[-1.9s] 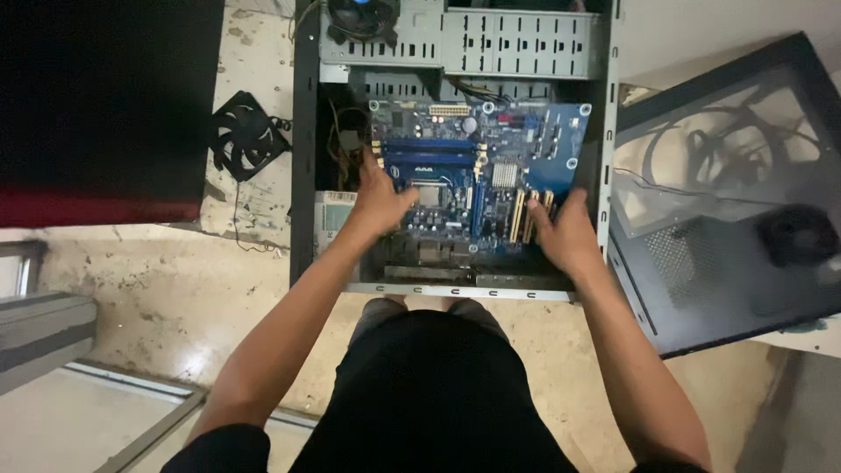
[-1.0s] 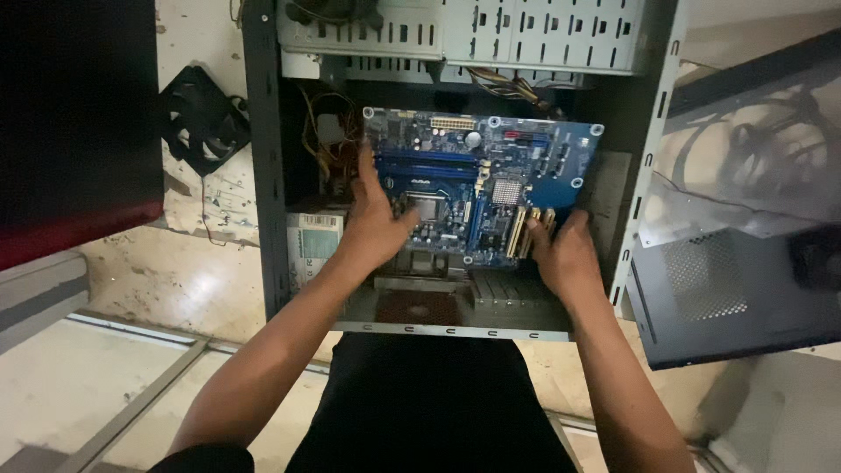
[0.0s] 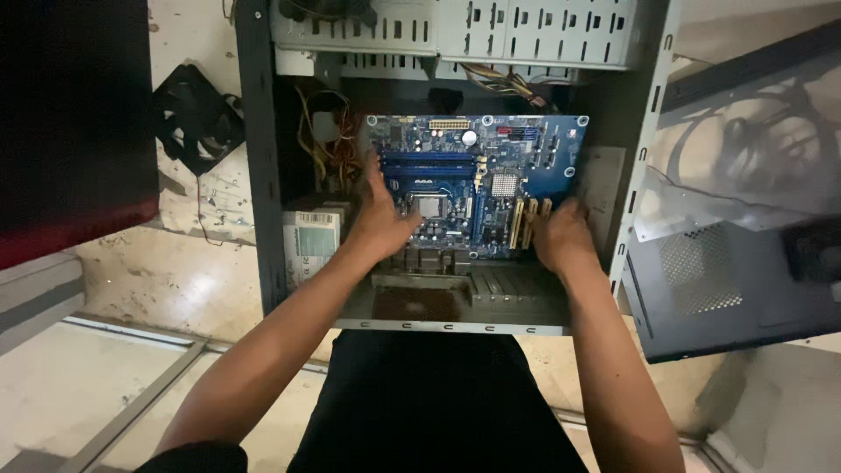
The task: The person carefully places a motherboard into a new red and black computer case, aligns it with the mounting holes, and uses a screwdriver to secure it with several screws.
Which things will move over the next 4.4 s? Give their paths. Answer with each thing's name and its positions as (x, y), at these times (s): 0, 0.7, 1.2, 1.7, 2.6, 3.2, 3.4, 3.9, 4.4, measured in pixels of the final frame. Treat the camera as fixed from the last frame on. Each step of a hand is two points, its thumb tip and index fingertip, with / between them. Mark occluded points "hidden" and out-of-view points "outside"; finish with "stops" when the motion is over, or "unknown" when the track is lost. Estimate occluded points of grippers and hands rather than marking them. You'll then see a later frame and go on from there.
orange and yellow power cable bundle: (331, 142) (331, 142) (331, 142) (314, 114) (355, 91) (329, 142) stops
thin multicolored wire bundle: (505, 84) (505, 84) (505, 84) (505, 84) (505, 84) (517, 85) (520, 91) (514, 90) (534, 80)
left hand: (421, 210)/(373, 149) (424, 206)/(382, 145) (398, 153)/(392, 129) (385, 112)/(384, 99) (337, 132)/(328, 111) (467, 166)/(476, 116) (474, 162)/(469, 119) (457, 162)/(465, 124) (459, 169)/(466, 124)
right hand: (535, 221)/(567, 213) (535, 228)/(557, 221) (523, 182)/(522, 171) (456, 184)/(468, 122) (477, 155)/(485, 124) (537, 125)/(558, 111) (530, 140)/(559, 115) (544, 104)/(551, 96) (536, 94)/(549, 91)

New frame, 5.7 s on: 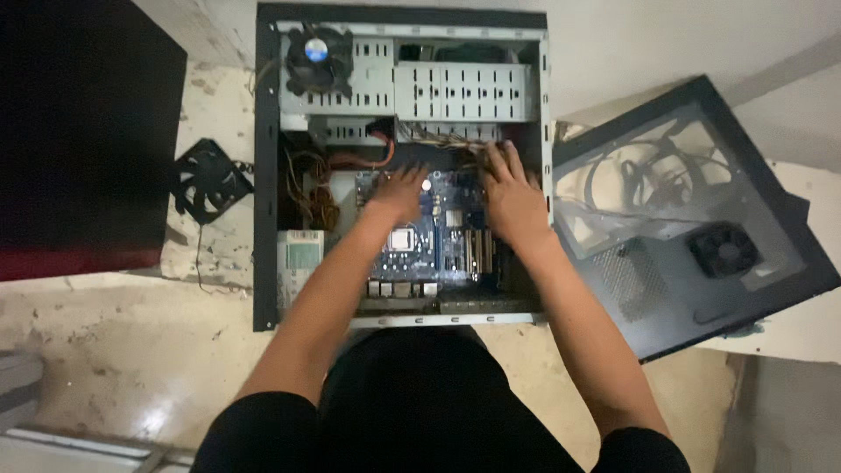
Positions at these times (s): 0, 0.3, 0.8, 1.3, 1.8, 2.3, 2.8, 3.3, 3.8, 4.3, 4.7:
left hand: (415, 211)/(426, 170) (405, 233)/(417, 197) (237, 372)/(223, 338) (212, 467)/(169, 438) outside/(211, 449) (316, 360)/(317, 348) (331, 297)/(329, 286) (334, 310)/(337, 295) stops
right hand: (495, 198)/(485, 180) (497, 248)/(491, 231) outside outside outside/(449, 455) (516, 317)/(502, 291) (404, 198)/(402, 175) (395, 203)/(399, 176) (401, 212)/(404, 172) (401, 211)/(401, 174) (408, 203)/(399, 175)

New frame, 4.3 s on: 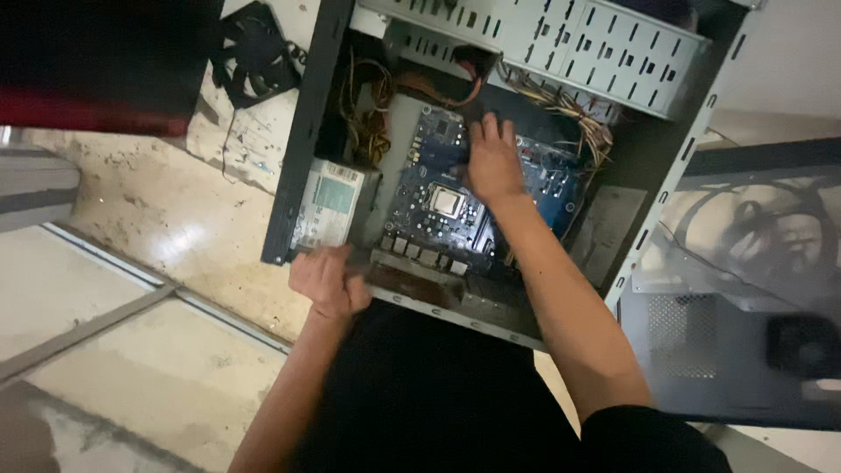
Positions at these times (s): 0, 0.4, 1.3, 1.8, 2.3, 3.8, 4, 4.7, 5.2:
yellow-handled screwdriver: hidden hidden hidden hidden hidden (568, 293) (585, 304) (641, 397) (577, 325)
left hand: (349, 266)/(355, 247) (350, 266)/(352, 252) (354, 264)/(350, 246) (370, 254)/(368, 239) (403, 258)/(399, 245) (396, 254)/(379, 229) (398, 255)/(385, 240) (399, 258)/(388, 247) (404, 260)/(395, 237)
right hand: (456, 167)/(472, 123) (468, 161)/(470, 124) (486, 165)/(489, 139) (693, 394)/(695, 349) (621, 381)/(616, 377) (556, 316)/(571, 306) (583, 329)/(592, 316) (639, 386)/(641, 386) (567, 329)/(583, 331)

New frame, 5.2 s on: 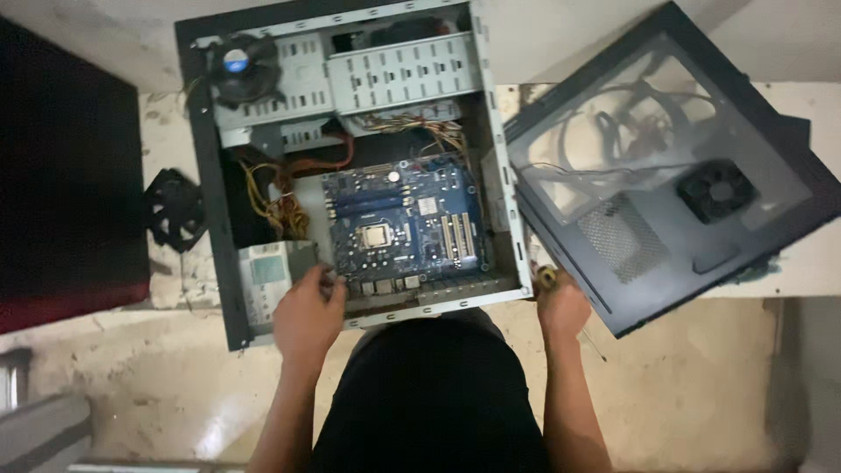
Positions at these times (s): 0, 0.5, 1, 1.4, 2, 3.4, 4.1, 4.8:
yellow-handled screwdriver: (547, 279) (536, 294) (438, 321) (443, 317) (597, 291) (457, 302) (451, 299) (461, 267)
left hand: (341, 283)/(329, 271) (410, 319)/(412, 296) (408, 339)/(399, 327) (392, 331)/(392, 325) (362, 289)/(365, 286) (366, 296)/(357, 288) (362, 292)/(355, 287) (364, 292)/(355, 278)
right hand: (540, 286)/(555, 280) (499, 297)/(504, 292) (395, 336)/(409, 338) (416, 344)/(419, 312) (680, 330)/(667, 271) (509, 314)/(508, 281) (503, 316)/(505, 282) (510, 262)/(530, 233)

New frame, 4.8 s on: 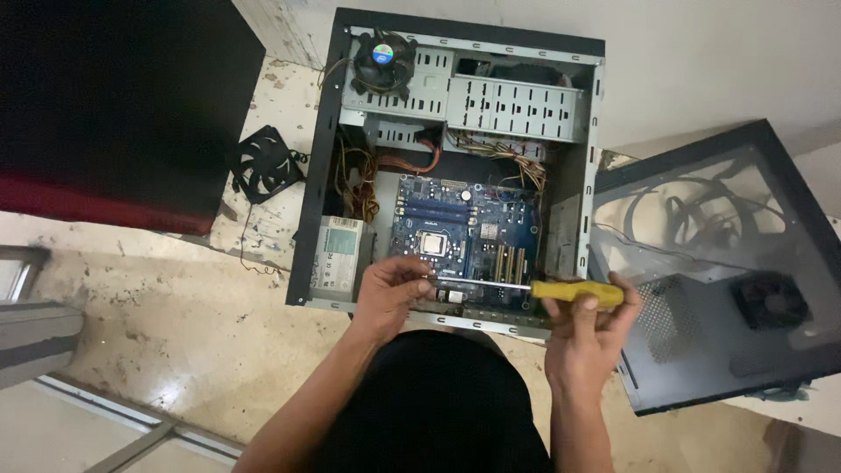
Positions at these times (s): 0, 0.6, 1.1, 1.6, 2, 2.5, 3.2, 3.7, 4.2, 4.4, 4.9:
yellow-handled screwdriver: (536, 289) (566, 275) (570, 275) (571, 275) (562, 252) (454, 145) (425, 145) (386, 138) (383, 136) (387, 143) (388, 144)
small metal screw: (430, 277) (493, 243) (498, 245) (500, 250) (487, 228) hidden hidden hidden hidden hidden hidden
left hand: (431, 286)/(428, 271) (445, 225)/(438, 192) (458, 236)/(457, 182) (451, 235)/(457, 183) (451, 236)/(457, 186) (448, 231)/(454, 194) (447, 230)/(454, 191) (448, 231)/(457, 187) (448, 227)/(457, 187) (448, 223)/(457, 187) (443, 221)/(454, 187)
right hand: (590, 298)/(611, 278) (624, 290)/(620, 276) (621, 292)/(621, 279) (621, 289)/(624, 276) (614, 264)/(621, 251) (479, 136)/(498, 113) (434, 141)/(445, 117) (391, 131)/(381, 106) (377, 135)/(375, 115) (371, 145)/(391, 135) (381, 145)/(374, 120)

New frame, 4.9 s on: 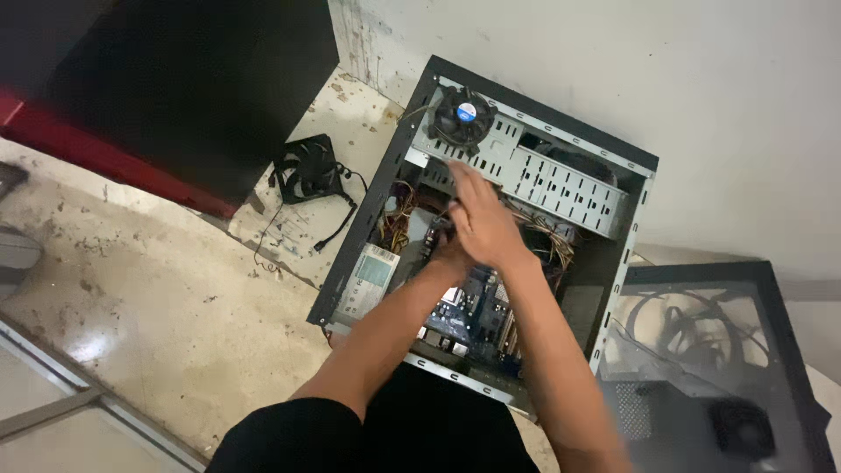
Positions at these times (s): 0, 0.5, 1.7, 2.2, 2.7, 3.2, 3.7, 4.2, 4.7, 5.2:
yellow-handled screwdriver: (455, 198) (453, 196) (463, 193) (459, 194) (455, 195) (451, 196) (445, 201) (442, 198) (553, 245) outside
right hand: (449, 198)/(448, 172) (446, 198)/(459, 183) (457, 197)/(463, 171) (448, 195)/(456, 186) (452, 194)/(459, 171) (453, 196)/(442, 172) (446, 193)/(443, 173) (441, 192)/(442, 178) (600, 281)/(622, 265) outside

